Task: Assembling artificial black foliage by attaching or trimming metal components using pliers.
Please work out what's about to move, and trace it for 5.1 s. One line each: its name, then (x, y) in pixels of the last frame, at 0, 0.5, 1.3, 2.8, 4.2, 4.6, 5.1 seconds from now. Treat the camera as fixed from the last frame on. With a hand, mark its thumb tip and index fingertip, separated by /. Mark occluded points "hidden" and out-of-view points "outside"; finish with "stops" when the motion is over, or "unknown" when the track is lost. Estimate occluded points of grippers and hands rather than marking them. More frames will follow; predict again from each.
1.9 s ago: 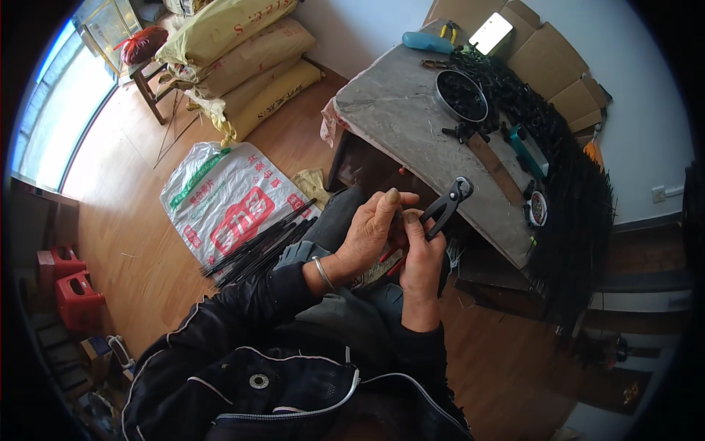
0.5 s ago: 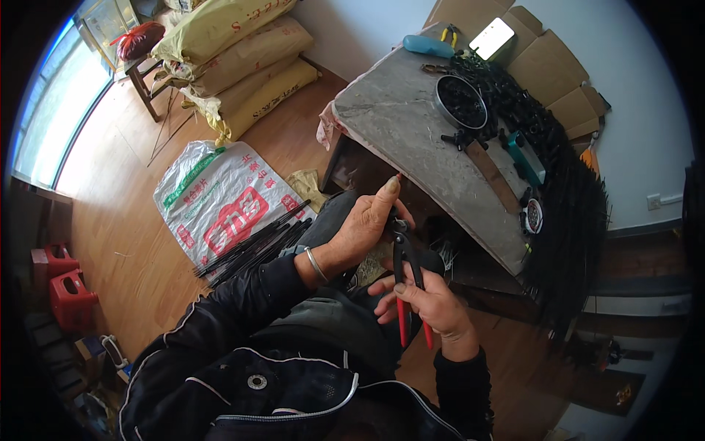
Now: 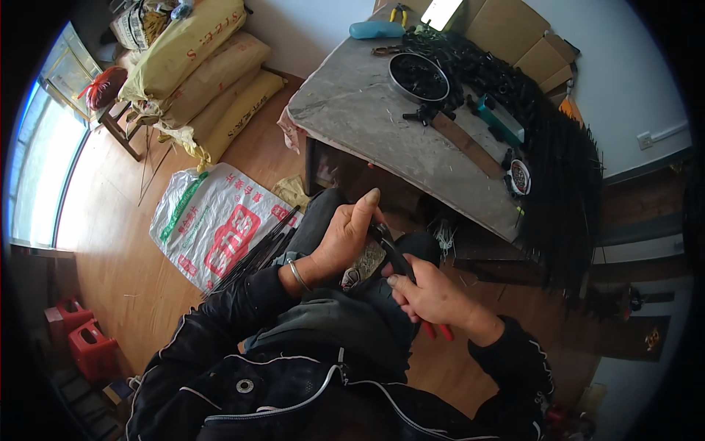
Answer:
red-handled pincer pliers: (405, 273) (420, 272) (451, 159) (497, 196) stops
black rib bundle with plastic hub: (374, 229) (389, 229) (202, 241) hidden (270, 260) stops
bundle of thin black metal ribs: hidden hidden hidden (564, 146) (517, 32) (503, 77) (547, 140)
left hand: (373, 191)/(383, 231) (384, 189)/(395, 227) (193, 146)/(194, 139) (309, 213)/(312, 212) (585, 41)/(561, 59) (519, 3)/(521, 46) (554, 103)/(543, 124)
right hand: (392, 279)/(388, 275) (405, 281)/(400, 278) (453, 173)/(471, 167) (572, 161)/(578, 166) (450, 94)/(441, 98) (472, 148)/(457, 155) (507, 195)/(499, 185)

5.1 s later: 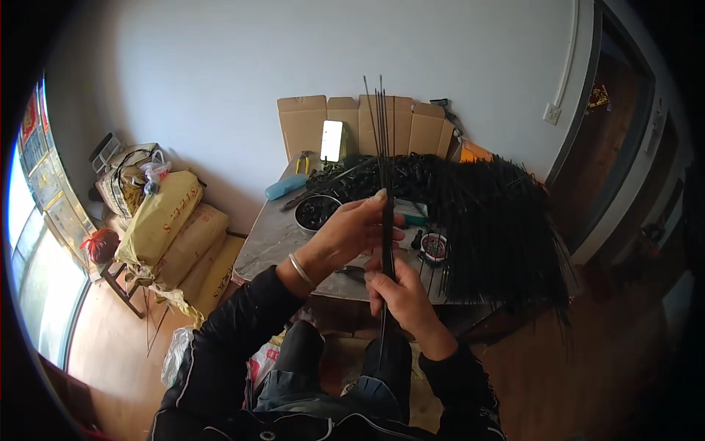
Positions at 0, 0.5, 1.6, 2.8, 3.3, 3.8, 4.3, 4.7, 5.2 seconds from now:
red-handled pincer pliers: (355, 272) (355, 272) (355, 272) (355, 272) (365, 272) (410, 284) stops
bundle of thin black metal ribs: (387, 215) (372, 210) (373, 228) (383, 204) (350, 210) (361, 229) (357, 274) (360, 263) (345, 248)
left hand: (377, 185)/(389, 203) (371, 179)/(377, 187) (371, 180)/(380, 188) (393, 196)/(403, 199) (358, 186)/(367, 176) (365, 244)/(382, 244) (357, 304)/(366, 303) (348, 296)/(352, 283) (365, 238)/(375, 233)
right hand: (367, 274)/(365, 269) (385, 267)/(371, 268) (380, 266)/(376, 260) (430, 210)/(427, 207) (370, 284)/(373, 267) (372, 250)/(365, 234) (382, 239)/(374, 214) (360, 234)/(350, 234) (376, 241)/(371, 234)

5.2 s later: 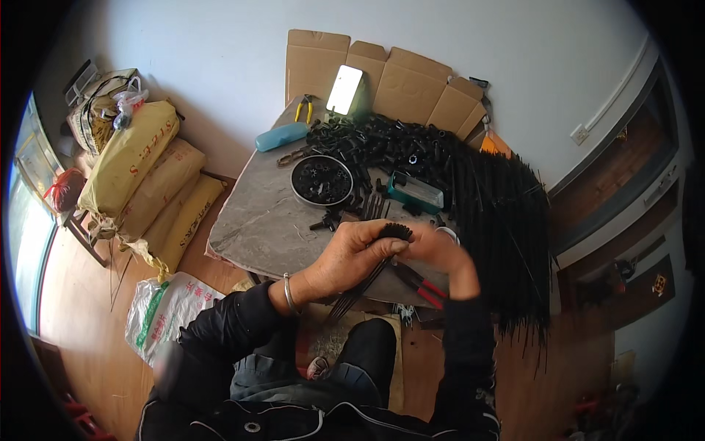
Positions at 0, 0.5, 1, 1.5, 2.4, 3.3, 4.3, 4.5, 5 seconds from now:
bundle of thin black metal ribs: (374, 254) (384, 253) (382, 256) (385, 257) (396, 260) (393, 260) (371, 282) (369, 284) (366, 288)
left hand: (404, 248)/(414, 241) (409, 255)/(417, 244) (403, 247)/(412, 240) (404, 249)/(412, 243) (407, 274)/(421, 244) (398, 281)/(406, 257) (370, 320)/(379, 264) unknown
right hand: (398, 236)/(392, 224) (422, 190)/(425, 189) (440, 243)/(437, 236) (437, 250)/(431, 239) (422, 255)/(436, 246) (395, 249)/(414, 240) (446, 184)/(441, 178) (423, 183)/(424, 182) (430, 178)/(435, 181)

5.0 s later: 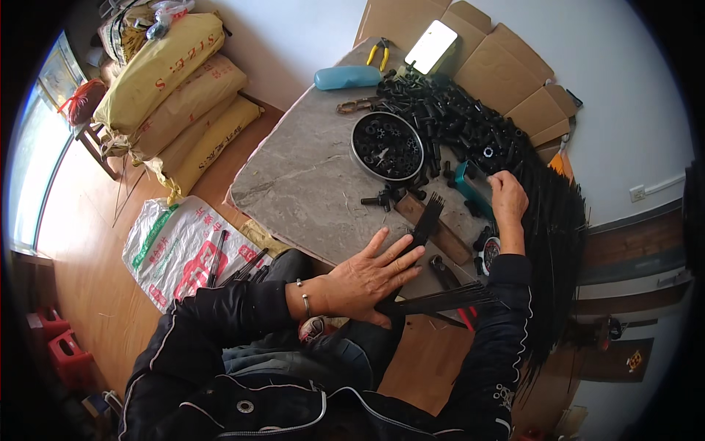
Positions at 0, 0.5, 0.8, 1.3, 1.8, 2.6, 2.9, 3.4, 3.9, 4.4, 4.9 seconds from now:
short thin metal wire: hidden hidden (449, 218) (442, 215) (441, 214) (442, 212) (441, 206) (452, 228) stops
right hand: (494, 177)/(496, 181) (523, 160)/(522, 158) (453, 222)/(453, 218) (448, 219)/(448, 214) (448, 218)/(449, 214) (455, 216)/(452, 208) (447, 211)/(448, 203) (462, 231)/(460, 223) stops

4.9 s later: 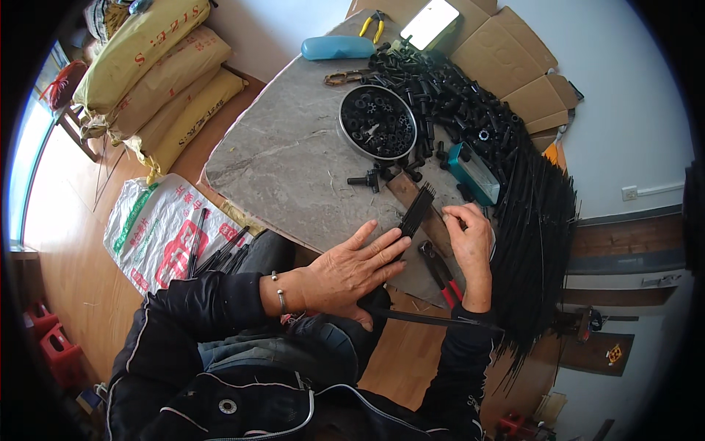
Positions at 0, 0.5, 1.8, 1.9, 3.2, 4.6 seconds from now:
left hand: (366, 326)/(404, 265) (367, 326)/(402, 262) (365, 321)/(401, 269) (365, 321)/(401, 270) (359, 327)/(393, 276) unknown
right hand: (450, 216)/(449, 209) (450, 214)/(447, 208) (448, 213)/(445, 208) (449, 212)/(447, 207) (477, 183)/(476, 180) (449, 219)/(448, 213)

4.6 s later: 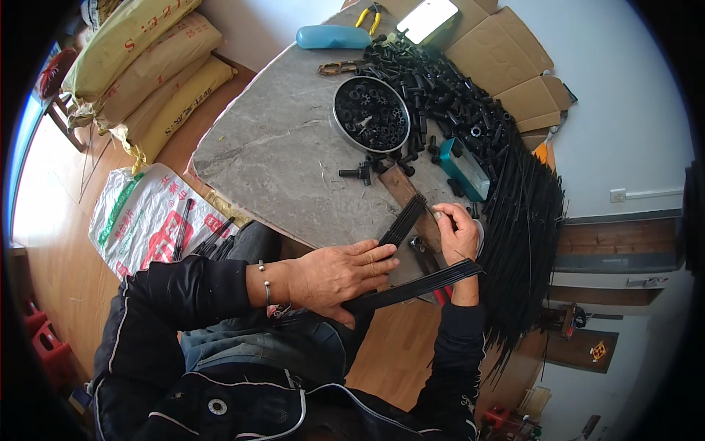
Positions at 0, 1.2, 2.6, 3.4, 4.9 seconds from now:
bundle of thin black metal ribs: hidden (386, 280) (372, 244) (296, 355) (329, 365)
right hand: (440, 213)/(439, 207) (447, 221)/(445, 216) (344, 332)/(333, 300) (309, 376)/(299, 355) outside

